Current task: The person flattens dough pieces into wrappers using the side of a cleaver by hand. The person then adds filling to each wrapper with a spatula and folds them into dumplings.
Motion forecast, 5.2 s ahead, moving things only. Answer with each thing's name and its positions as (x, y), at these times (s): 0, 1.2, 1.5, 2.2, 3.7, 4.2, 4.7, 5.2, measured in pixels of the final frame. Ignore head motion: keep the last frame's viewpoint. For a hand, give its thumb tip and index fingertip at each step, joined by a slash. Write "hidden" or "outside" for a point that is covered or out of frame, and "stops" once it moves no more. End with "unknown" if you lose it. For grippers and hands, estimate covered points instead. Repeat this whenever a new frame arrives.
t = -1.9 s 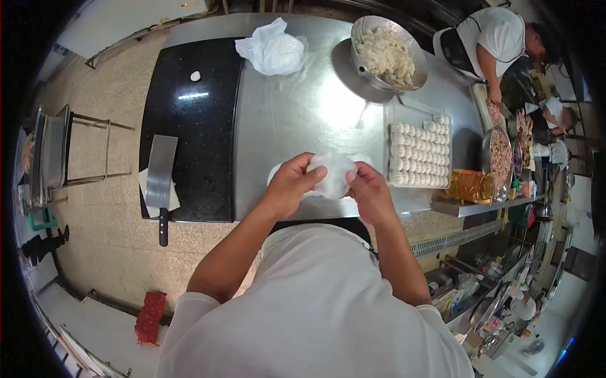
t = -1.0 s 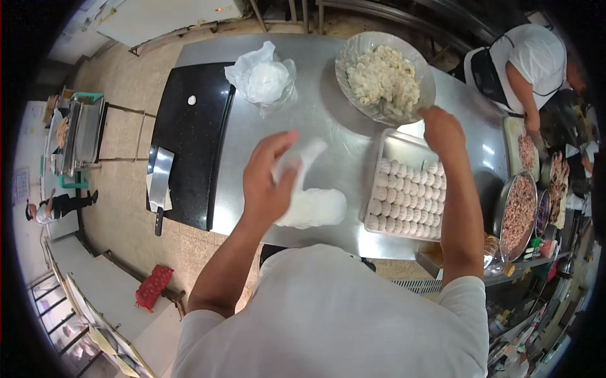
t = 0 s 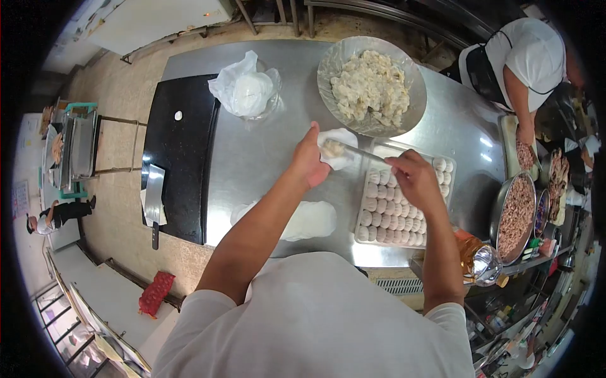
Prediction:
metal filling spatula: (361, 153) (365, 188) (380, 194) (403, 151) (342, 119) stops
white dumpling wrapper: (337, 148) (334, 167) (336, 160) (326, 152) (196, 300) (303, 330) (299, 329) (215, 308)
left hand: (315, 122)/(337, 130) (315, 134)/(346, 146) (316, 126)/(348, 137) (295, 123)/(334, 131) (214, 317)/(205, 293) (319, 353)/(327, 322) (316, 336)/(314, 320) (233, 319)/(222, 302)
right hand: (397, 169)/(389, 161) (392, 209)/(389, 200) (402, 207)/(397, 200) (422, 165)/(416, 156) (212, 335)/(214, 296) (332, 321)/(338, 326) (327, 320)/(332, 327) (238, 314)/(227, 320)

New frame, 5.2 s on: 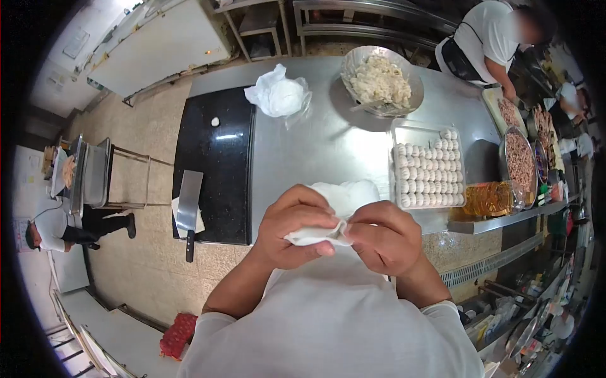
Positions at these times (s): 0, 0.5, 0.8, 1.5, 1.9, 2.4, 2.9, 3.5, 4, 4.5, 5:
white dumpling wrapper: (320, 234) (285, 236) (334, 236) (446, 218) (433, 212) (325, 213) (308, 200) (397, 186) (434, 136) (425, 142) (433, 143)
left hand: (337, 252)/(330, 221) (303, 253)/(296, 226) (338, 251)/(333, 225) (437, 229)/(432, 210) (421, 221)/(421, 203) (316, 206)/(320, 170) (298, 197)/(310, 170) (363, 184)/(366, 167) (329, 203)/(321, 180) (319, 200)/(310, 179) (308, 197)/(309, 186)
right hand: (347, 234)/(347, 226) (310, 237)/(303, 227) (346, 232)/(346, 219) (440, 218)/(450, 210) (429, 212)/(438, 204) (323, 245)/(325, 212) (306, 210)/(306, 187) (394, 193)/(393, 176) (436, 136)/(434, 125) (434, 149)/(424, 141) (346, 212)/(342, 204)

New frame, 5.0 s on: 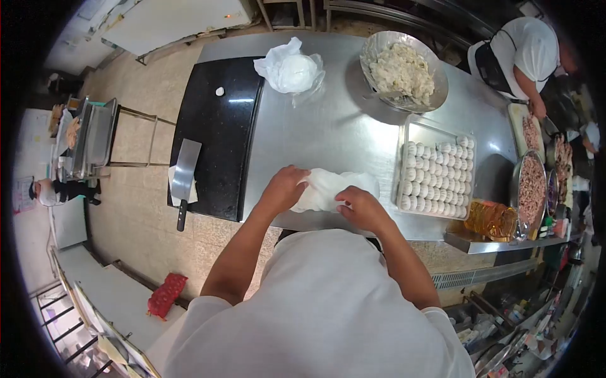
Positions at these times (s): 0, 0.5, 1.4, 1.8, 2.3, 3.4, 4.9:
metal filling spatula: (384, 94) (384, 94) (384, 94) (384, 94) (373, 100) (414, 105) (426, 131)
white dumpling wrapper: (322, 189) (317, 195) (347, 198) (347, 191) (332, 158) (335, 187) (351, 191)
left hand: (304, 182)/(307, 171) (310, 187)/(320, 179) (339, 193)/(347, 181) (324, 158)/(350, 167) (305, 141)/(336, 141) (333, 161)/(339, 148) (350, 191)/(353, 173)
right hand: (341, 205)/(339, 196) (325, 194)/(330, 179) (357, 192)/(359, 191) (365, 175)/(362, 166) (360, 102)/(372, 106) (427, 124)/(425, 120) (364, 188)/(364, 186)

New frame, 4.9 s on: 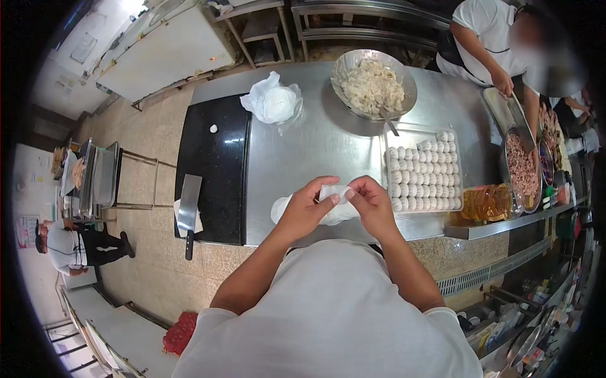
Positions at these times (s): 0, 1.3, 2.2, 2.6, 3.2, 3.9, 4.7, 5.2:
metal filling spatula: (392, 128) (377, 102) (360, 132) (370, 124) (358, 139) (392, 111) (380, 126) (380, 126)
white dumpling wrapper: (335, 196) (339, 152) (346, 129) (348, 119) (343, 138) (304, 163) (224, 220) (278, 238)
left hand: (335, 196)/(336, 180) (337, 139)/(346, 141) (329, 109)/(348, 113) (332, 95)/(353, 102) (323, 112)/(347, 119) (270, 144)/(306, 139) (233, 251)/(241, 203) (302, 251)/(301, 216)
right hand: (347, 191)/(346, 189) (379, 121)/(382, 111) (393, 148)/(384, 138) (406, 140)/(396, 130) (401, 147)/(389, 139) (402, 124)/(403, 122) (246, 240)/(252, 205) (307, 231)/(308, 223)

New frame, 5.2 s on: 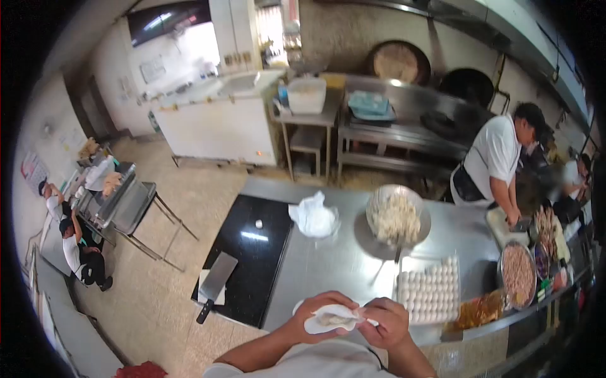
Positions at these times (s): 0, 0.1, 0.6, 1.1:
white dumpling wrapper: (332, 319) (351, 320) (410, 322) (392, 319)
left hand: (346, 330)/(352, 307) (366, 329)/(370, 303) (418, 319)/(422, 309) (404, 318)/(408, 306)
right hand: (354, 317)/(358, 311) (373, 314)/(379, 308) (424, 313)/(431, 309) (409, 310)/(412, 308)

